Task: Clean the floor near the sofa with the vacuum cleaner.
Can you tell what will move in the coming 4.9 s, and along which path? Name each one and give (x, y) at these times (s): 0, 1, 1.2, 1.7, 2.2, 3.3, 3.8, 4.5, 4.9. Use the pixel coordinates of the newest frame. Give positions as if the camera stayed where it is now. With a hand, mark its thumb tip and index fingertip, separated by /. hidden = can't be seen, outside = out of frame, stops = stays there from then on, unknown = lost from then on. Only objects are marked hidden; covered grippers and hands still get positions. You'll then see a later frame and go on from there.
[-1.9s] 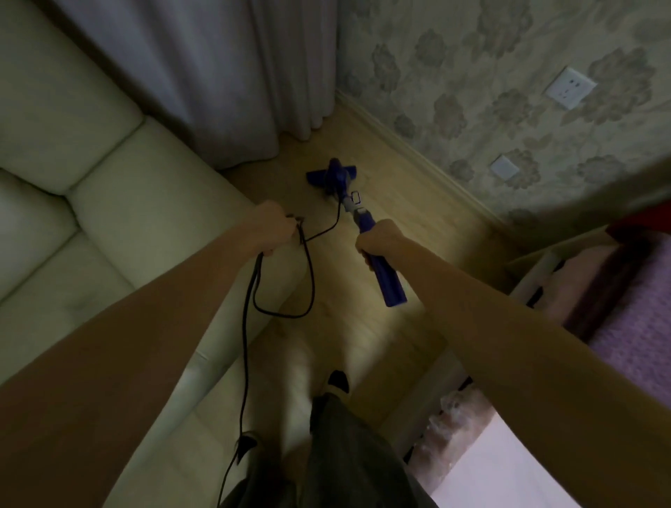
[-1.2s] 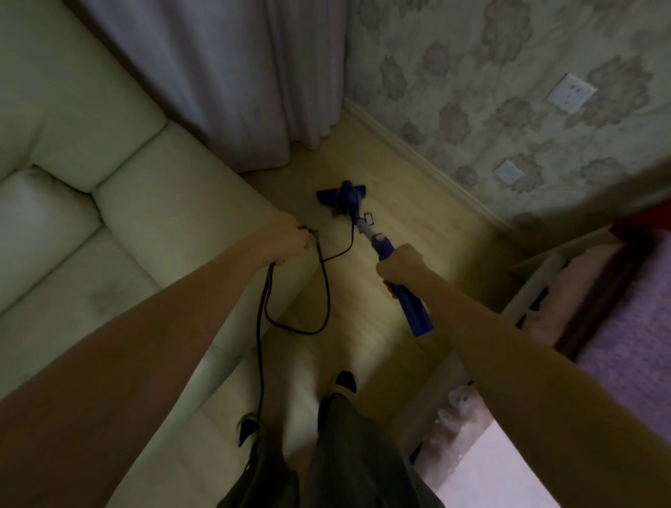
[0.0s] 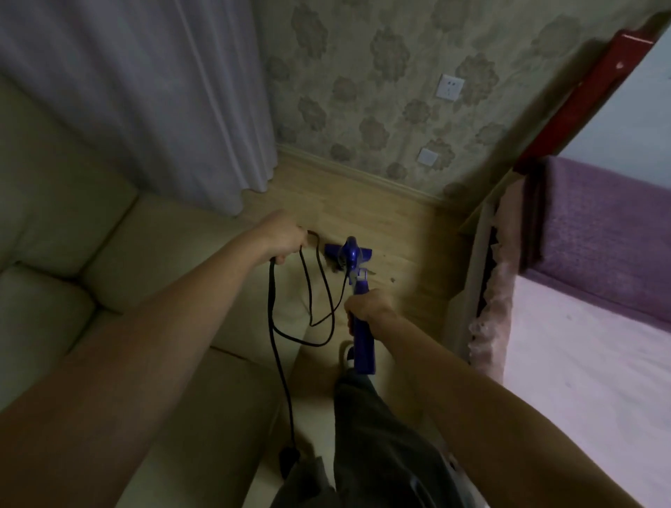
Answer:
blue stick vacuum cleaner: (352, 258) (374, 147) (374, 147) (368, 212) (342, 329) (366, 256) (416, 190) (436, 173) (429, 199)
black power cord: (272, 293) (314, 207) (315, 213) (294, 244) (276, 296) (272, 283) (327, 240) (350, 236) (329, 254)
left hand: (297, 240)/(303, 247) (335, 165)/(335, 177) (335, 174)/(339, 184) (326, 203)/(323, 214) (319, 251)/(317, 264) (310, 237)/(310, 250) (356, 205)/(354, 215) (378, 205)/(373, 214) (359, 218)/(359, 226)
right hand: (347, 309)/(352, 306) (384, 195)/(387, 194) (388, 190)/(389, 191) (399, 269)/(402, 267) (343, 372)/(353, 370) (336, 297)/(343, 295) (417, 239)/(424, 237) (433, 223)/(442, 219) (423, 265)/(431, 261)

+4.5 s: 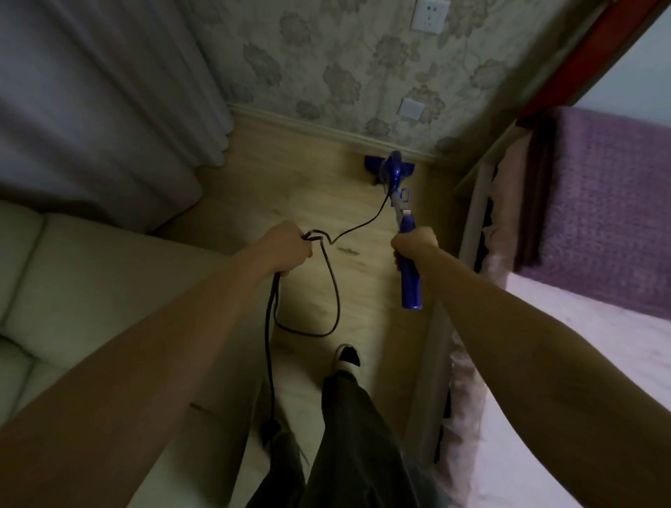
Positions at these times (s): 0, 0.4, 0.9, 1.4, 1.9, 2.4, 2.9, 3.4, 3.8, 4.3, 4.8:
blue stick vacuum cleaner: (395, 178) (384, 221) (325, 395) outside (300, 452) (397, 277) (436, 183) (447, 167) (427, 176) (394, 154) (375, 138)
black power cord: (274, 296) (242, 333) (191, 444) (173, 489) (187, 450) (306, 342) (333, 269) (346, 255) (328, 254) (312, 247) (266, 248)
left hand: (309, 247)/(307, 257) (280, 276)/(280, 287) (234, 392)/(241, 392) (215, 441)/(223, 441) (231, 403)/(236, 402) (353, 290)/(356, 305) (372, 218)/(374, 236) (385, 207)/(387, 224) (365, 205)/(367, 221) (344, 196)/(346, 211) (291, 190)/(296, 207)
right hand: (392, 248)/(406, 241) (379, 309)/(390, 303) (326, 481)/(340, 469) outside (264, 488)/(283, 471) (377, 351)/(388, 346) (425, 249)/(437, 243) (436, 235)/(445, 231) (421, 219)/(422, 212) (399, 209)/(401, 207) (339, 171)/(346, 166)

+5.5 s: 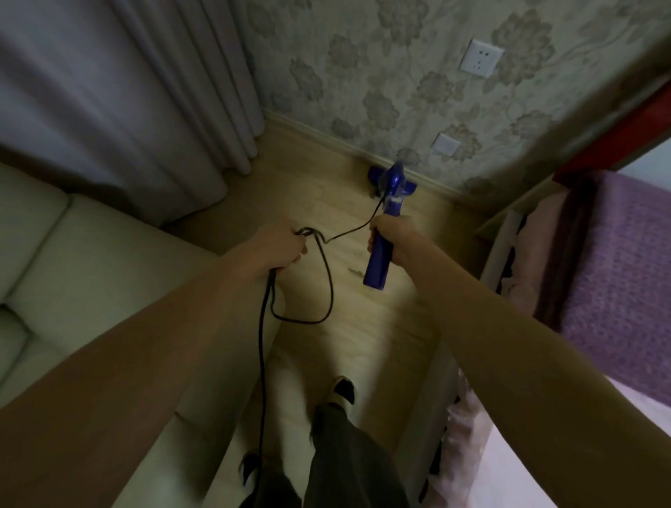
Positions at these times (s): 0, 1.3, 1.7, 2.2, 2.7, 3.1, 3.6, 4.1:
blue stick vacuum cleaner: (395, 186) outside outside (394, 394) (437, 344) (386, 456) outside outside
black power cord: (269, 292) outside outside (215, 506) (214, 500) outside outside outside
left hand: (303, 239)/(306, 252) outside outside (271, 436)/(266, 460) (271, 428)/(270, 445) (224, 499)/(225, 500) outside outside
right hand: (370, 233)/(374, 228) outside outside (330, 394)/(359, 377) (417, 420)/(429, 410) outside outside outside

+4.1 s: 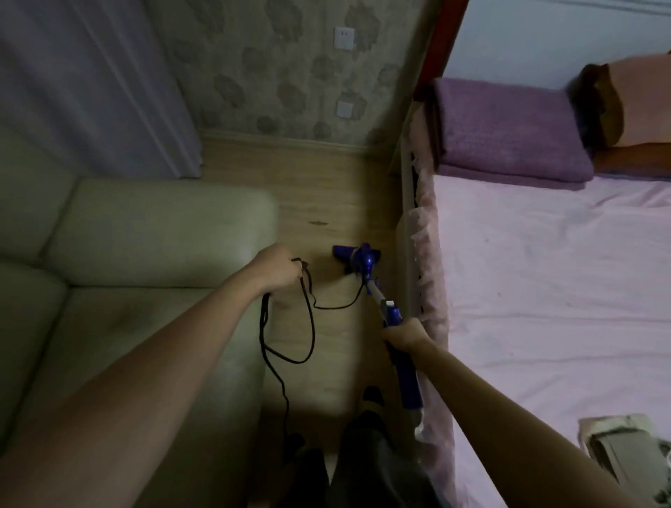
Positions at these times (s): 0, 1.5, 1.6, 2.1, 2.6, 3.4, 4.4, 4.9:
blue stick vacuum cleaner: (366, 266) (338, 246) (334, 239) (325, 241) (343, 295) (348, 304) (341, 281) (340, 277)
black power cord: (264, 317) (361, 289) (352, 291) (316, 312) (324, 368) (302, 366) (265, 367) (263, 373)
left hand: (297, 262)/(296, 276) (390, 249)/(387, 259) (379, 248)/(375, 259) (330, 261)/(328, 275) (352, 311)/(351, 327) (331, 309)/(329, 322) (287, 306)/(286, 320) (275, 312)/(277, 327)
right hand: (384, 341)/(388, 337) (430, 295)/(434, 285) (426, 281)/(428, 273) (374, 287)/(385, 277) (413, 380)/(413, 371) (405, 344)/(394, 307) (377, 203)/(374, 211) (386, 167)/(371, 178)

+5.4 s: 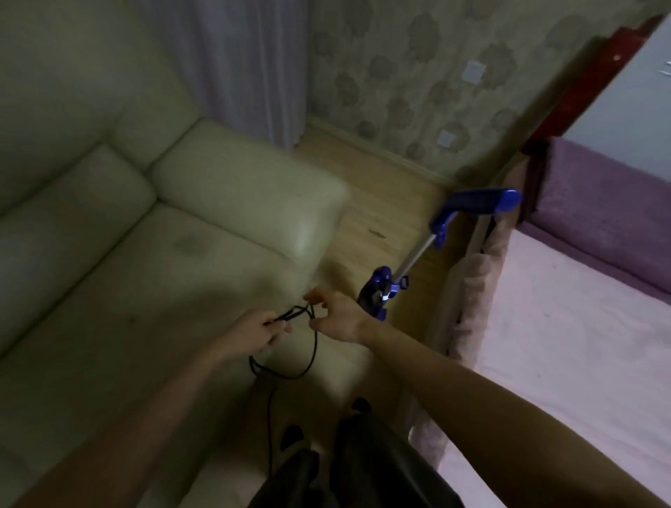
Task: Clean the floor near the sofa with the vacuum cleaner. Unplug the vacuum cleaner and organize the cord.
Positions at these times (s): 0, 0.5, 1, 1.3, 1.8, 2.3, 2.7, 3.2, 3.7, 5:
black power cord: (290, 315) (249, 378) (299, 382) (290, 387) outside outside outside outside outside hidden
left hand: (281, 323)/(286, 336) (247, 378)/(252, 380) (293, 411)/(297, 412) (289, 426)/(292, 425) outside outside unknown
right hand: (312, 321)/(307, 298) (260, 367)/(257, 373) (305, 361)/(309, 360) (304, 370)/(305, 370) (223, 479)/(230, 476) outside unknown

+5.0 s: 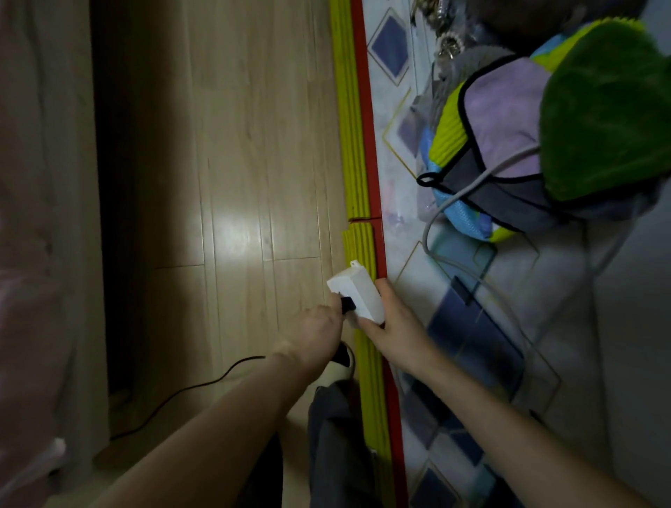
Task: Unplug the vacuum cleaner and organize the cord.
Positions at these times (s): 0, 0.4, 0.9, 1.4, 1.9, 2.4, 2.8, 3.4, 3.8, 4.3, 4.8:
black power cord: (243, 360) (240, 346) (243, 364) (336, 292) (128, 459) outside hidden hidden hidden hidden hidden
white power strip: (359, 291) (349, 271) (423, 279) (418, 293) (418, 299) (418, 299) hidden hidden hidden hidden hidden
left hand: (334, 316)/(337, 292) (331, 284)/(331, 271) (334, 327)/(329, 321) (341, 295)/(334, 295) (49, 320)/(63, 342) outside unknown
right hand: (350, 311)/(361, 286) (345, 290)/(350, 270) (423, 297)/(434, 286) (429, 307)/(438, 289) (182, 451)/(173, 448) unknown

